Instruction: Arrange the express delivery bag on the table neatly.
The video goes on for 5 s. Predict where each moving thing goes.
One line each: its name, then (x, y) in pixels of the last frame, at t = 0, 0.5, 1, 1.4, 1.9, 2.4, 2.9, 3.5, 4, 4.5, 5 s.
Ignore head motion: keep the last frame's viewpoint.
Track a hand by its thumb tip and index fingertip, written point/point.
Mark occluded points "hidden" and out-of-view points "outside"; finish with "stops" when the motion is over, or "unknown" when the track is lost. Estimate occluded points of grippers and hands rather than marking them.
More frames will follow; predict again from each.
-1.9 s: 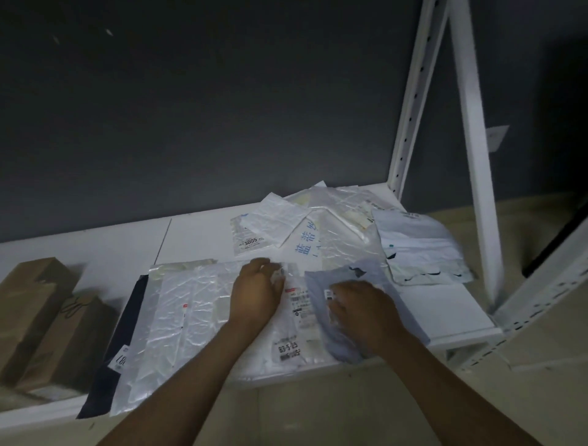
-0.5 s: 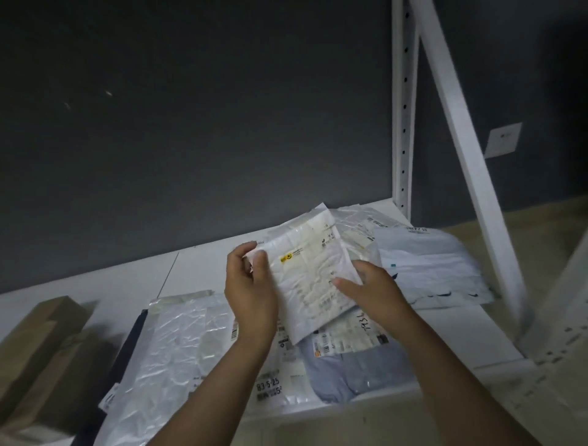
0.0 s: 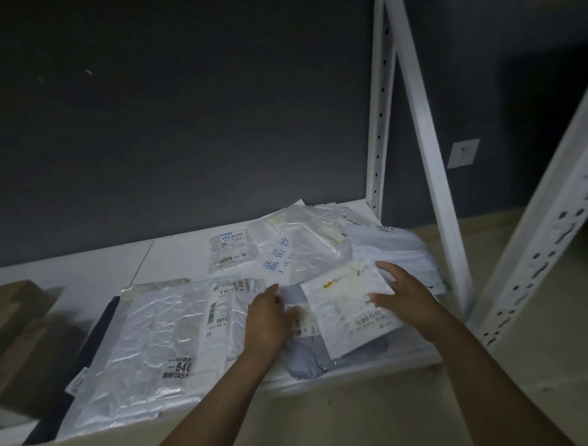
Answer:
small white mailer with yellow logo: (351, 306) (330, 329) (345, 326) (337, 340) (337, 340) (337, 340) (337, 340) (313, 338) (289, 334) (251, 287) (309, 270)
gray-blue poly mailer: (320, 338) (287, 329) (279, 356) (279, 356) (279, 356) (279, 356) (279, 356) (272, 332) (266, 338) (232, 271) (305, 258)
large pale blue poly mailer: (397, 257) (397, 257) (395, 259) (359, 240) (367, 257) (324, 325) (347, 302) (368, 313) (350, 320) (329, 314) (331, 343)
left hand: (299, 307)/(282, 287) (276, 320)/(280, 308) (343, 322)/(326, 292) (343, 305)/(324, 268) (330, 240)/(332, 240) (322, 252)/(336, 240) (326, 255)/(327, 233) (326, 331)/(284, 284) (305, 325)/(252, 296) (251, 278)/(201, 250) (291, 266)/(275, 259)
right hand: (367, 298)/(370, 268) (345, 325)/(346, 297) (365, 295)/(377, 273) (385, 254)/(380, 255) (398, 223)/(407, 204) (372, 270)/(381, 244) (372, 265)/(384, 275) (411, 303)/(414, 307) (394, 310)/(395, 318) (377, 304)/(377, 313) (354, 266)/(347, 272)

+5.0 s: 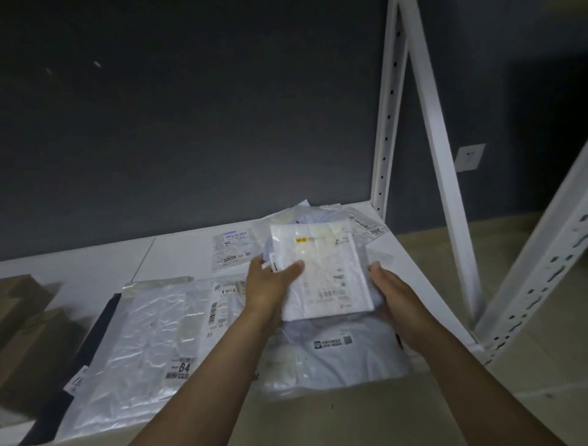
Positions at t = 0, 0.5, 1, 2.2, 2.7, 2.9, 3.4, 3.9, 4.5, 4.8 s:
small white mailer with yellow logo: (322, 269) (377, 314) (366, 312) (344, 320) stops
gray-blue poly mailer: (317, 257) (356, 326) (330, 332) (339, 342) stops
large pale blue poly mailer: (340, 345) (324, 339) (299, 341) (307, 353) stops
translucent mailer labeled 3002: (358, 225) (358, 225) (358, 225) (386, 227) (420, 269) (409, 304) (402, 304) (396, 320) stops
white bubble mailer labeled 56-6-6603: (322, 248) (322, 248) (322, 248) (322, 248) (322, 248) (322, 248) (345, 246) (336, 231) (360, 263) (366, 269)
left hand: (302, 265)/(284, 258) (307, 322)/(276, 297) (262, 316)/(272, 307) (344, 238)/(346, 233) (363, 294)/(351, 260) (348, 318)/(338, 285) (321, 260)/(302, 250) (304, 243)/(301, 245) (307, 266)/(313, 259) (321, 293)/(299, 234)
right hand: (365, 267)/(356, 273) (393, 313)/(393, 311) (386, 310)/(398, 294) (374, 267)/(378, 256) (408, 280)/(408, 266) (406, 297)/(402, 285) (359, 297)/(361, 271) (353, 309)/(356, 279) (385, 240)/(369, 249) (381, 277)/(377, 261)

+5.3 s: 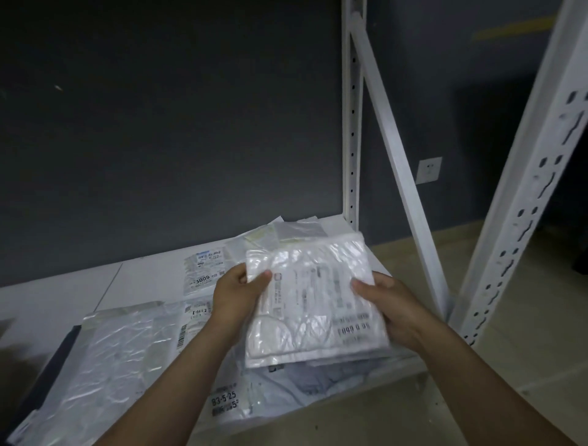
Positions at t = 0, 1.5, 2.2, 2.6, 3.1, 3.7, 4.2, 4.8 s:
small white mailer with yellow logo: hidden (334, 291) (327, 298) (312, 313) stops
gray-blue poly mailer: hidden (320, 308) (310, 332) (304, 332) stops
white bubble mailer labeled 56-6-6603: (314, 300) (258, 334) (290, 348) (281, 353) stops
long white mailer with blue lettering, labeled 43-6-4613: (257, 267) (257, 267) (257, 267) (264, 259) (252, 262) (247, 251) (239, 316) (204, 312)
left hand: (267, 272)/(266, 267) (231, 350)/(225, 332) (282, 323)/(262, 308) (275, 277)/(256, 271) (241, 268)/(229, 266) (215, 259)/(216, 254) (202, 312)/(175, 263) (174, 329)/(169, 341)
right hand: (350, 283)/(344, 281) (334, 314)/(334, 301) (305, 330)/(316, 314) (313, 311)/(319, 288) (302, 312)/(308, 292) (316, 241)/(287, 263) (275, 312)/(271, 299) (247, 300)/(262, 293)

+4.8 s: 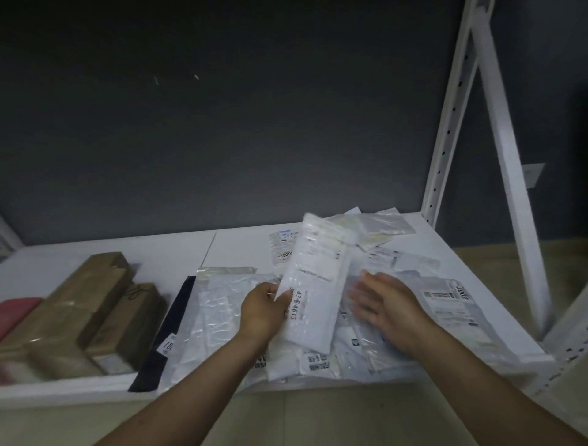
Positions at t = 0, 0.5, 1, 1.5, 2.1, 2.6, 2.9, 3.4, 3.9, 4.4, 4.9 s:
small white mailer with yellow logo: (401, 300) (401, 300) (401, 300) (401, 300) (401, 300) (401, 300) (401, 300) (401, 300) (401, 300) (422, 278) (400, 265)
gray-blue poly mailer: (386, 316) (386, 316) (386, 316) (386, 316) (386, 316) (386, 316) (386, 316) (386, 316) (386, 316) (392, 289) (380, 280)
large pale blue poly mailer: (349, 345) (349, 345) (349, 345) (349, 345) (349, 345) (349, 345) (349, 345) (311, 319) (322, 292) (323, 319) (313, 323)
translucent mailer labeled 3002: (455, 317) (455, 317) (455, 317) (455, 317) (455, 317) (455, 317) (455, 317) (455, 317) (455, 317) (463, 314) (452, 295)
white bubble mailer labeled 56-6-6603: (377, 345) (377, 345) (377, 345) (377, 345) (377, 345) (377, 345) (377, 345) (353, 309) (351, 300) (360, 314) (344, 305)
long white mailer with blue lettering, labeled 43-6-4613: (315, 280) (271, 306) (307, 322) (289, 320) (346, 295) (339, 303) (331, 300) (273, 321) (301, 333) (298, 341) (296, 346)
white mailer with red mark, labeled 83-5-25: (312, 360) (312, 360) (312, 360) (312, 360) (301, 352) (296, 352) (284, 337) (276, 306) stops
large white bubble mailer labeled 640: (234, 317) (234, 317) (249, 320) (232, 320) (224, 315) stops
left hand: (290, 290)/(285, 299) (255, 314)/(257, 320) (254, 403)/(259, 329) (228, 396)/(244, 328) (296, 353)/(301, 309) (279, 314)/(280, 296) (273, 278)/(273, 269) (266, 308)/(261, 309) (299, 309)/(292, 301) (316, 300)/(302, 292) (341, 266)/(330, 257)
right hand: (357, 275)/(362, 273) (279, 326)/(292, 296) (335, 344)/(327, 326) (313, 341)/(310, 322) (380, 306)/(370, 283) (364, 322)/(362, 297) (355, 320)/(360, 296) (336, 412)/(341, 358) (342, 330)/(332, 313) (378, 334)/(389, 298) (382, 299)/(396, 299)

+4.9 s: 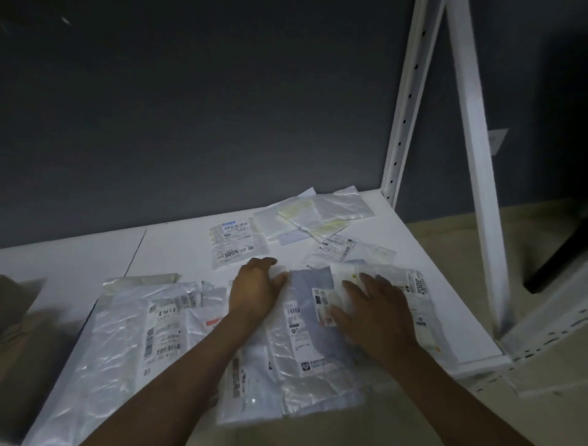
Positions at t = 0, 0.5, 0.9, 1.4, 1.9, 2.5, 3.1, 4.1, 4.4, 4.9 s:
small white mailer with yellow logo: (347, 280) (341, 321) stops
gray-blue poly mailer: (323, 303) (311, 327) stops
translucent mailer labeled 3002: (409, 308) (356, 324) stops
small white mailer with cream strip: (351, 252) (342, 250) (306, 216) (362, 244) (394, 313) (384, 318) (372, 333) stops
yellow and white packet labeled 010: (312, 218) (312, 218) (312, 218) (312, 218) (312, 218) (301, 215) (309, 226) (412, 298) (401, 312) (401, 317)
small bubble mailer labeled 4011: (343, 205) (343, 205) (343, 205) (343, 205) (343, 205) (343, 205) (343, 205) (343, 205) (343, 205) (364, 221)
left hand: (286, 272)/(274, 260) (317, 255)/(307, 255) (277, 211)/(278, 213) (347, 273)/(342, 253) (386, 310)/(370, 278) (308, 238)/(298, 225) (285, 209)/(292, 211) (360, 285)/(352, 287) (344, 261)/(341, 252) (367, 241)/(354, 231)
right hand: (332, 313)/(350, 305) (329, 322)/(340, 288) (313, 314)/(332, 288) (381, 276)/(382, 264) (401, 314)/(417, 284) (340, 292)/(351, 264) (328, 242)/(358, 218) (459, 302)/(446, 293) (422, 291)/(426, 282) (383, 314)/(390, 289)

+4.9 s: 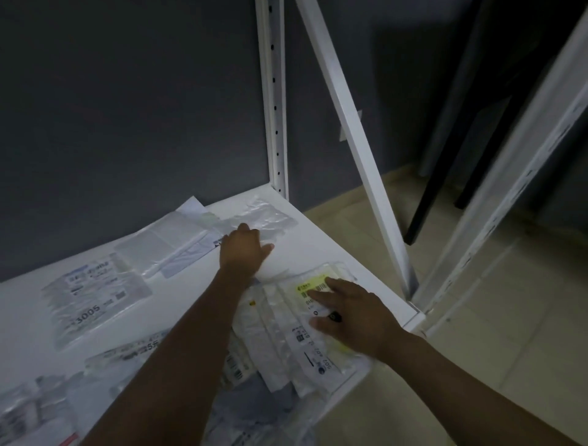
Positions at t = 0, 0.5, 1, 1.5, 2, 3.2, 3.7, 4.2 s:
small bubble mailer labeled 4011: (262, 221) (282, 221) (318, 274) (355, 304) (360, 301) stops
small white padded mailer labeled 49-6: (161, 244) (161, 244) (161, 244) (161, 244) (149, 242) (133, 311) (105, 409) outside
left hand: (270, 242)/(254, 234) (249, 232)/(252, 213) (291, 297)/(288, 289) (294, 334)/(281, 304) (169, 273)/(155, 254) (51, 363)/(46, 339) outside outside
right hand: (309, 320)/(307, 288) (311, 268)/(321, 247) (346, 291)/(342, 281) (376, 314)/(368, 286) (234, 306)/(241, 287) (179, 301)/(227, 256) (156, 389)/(158, 378) outside

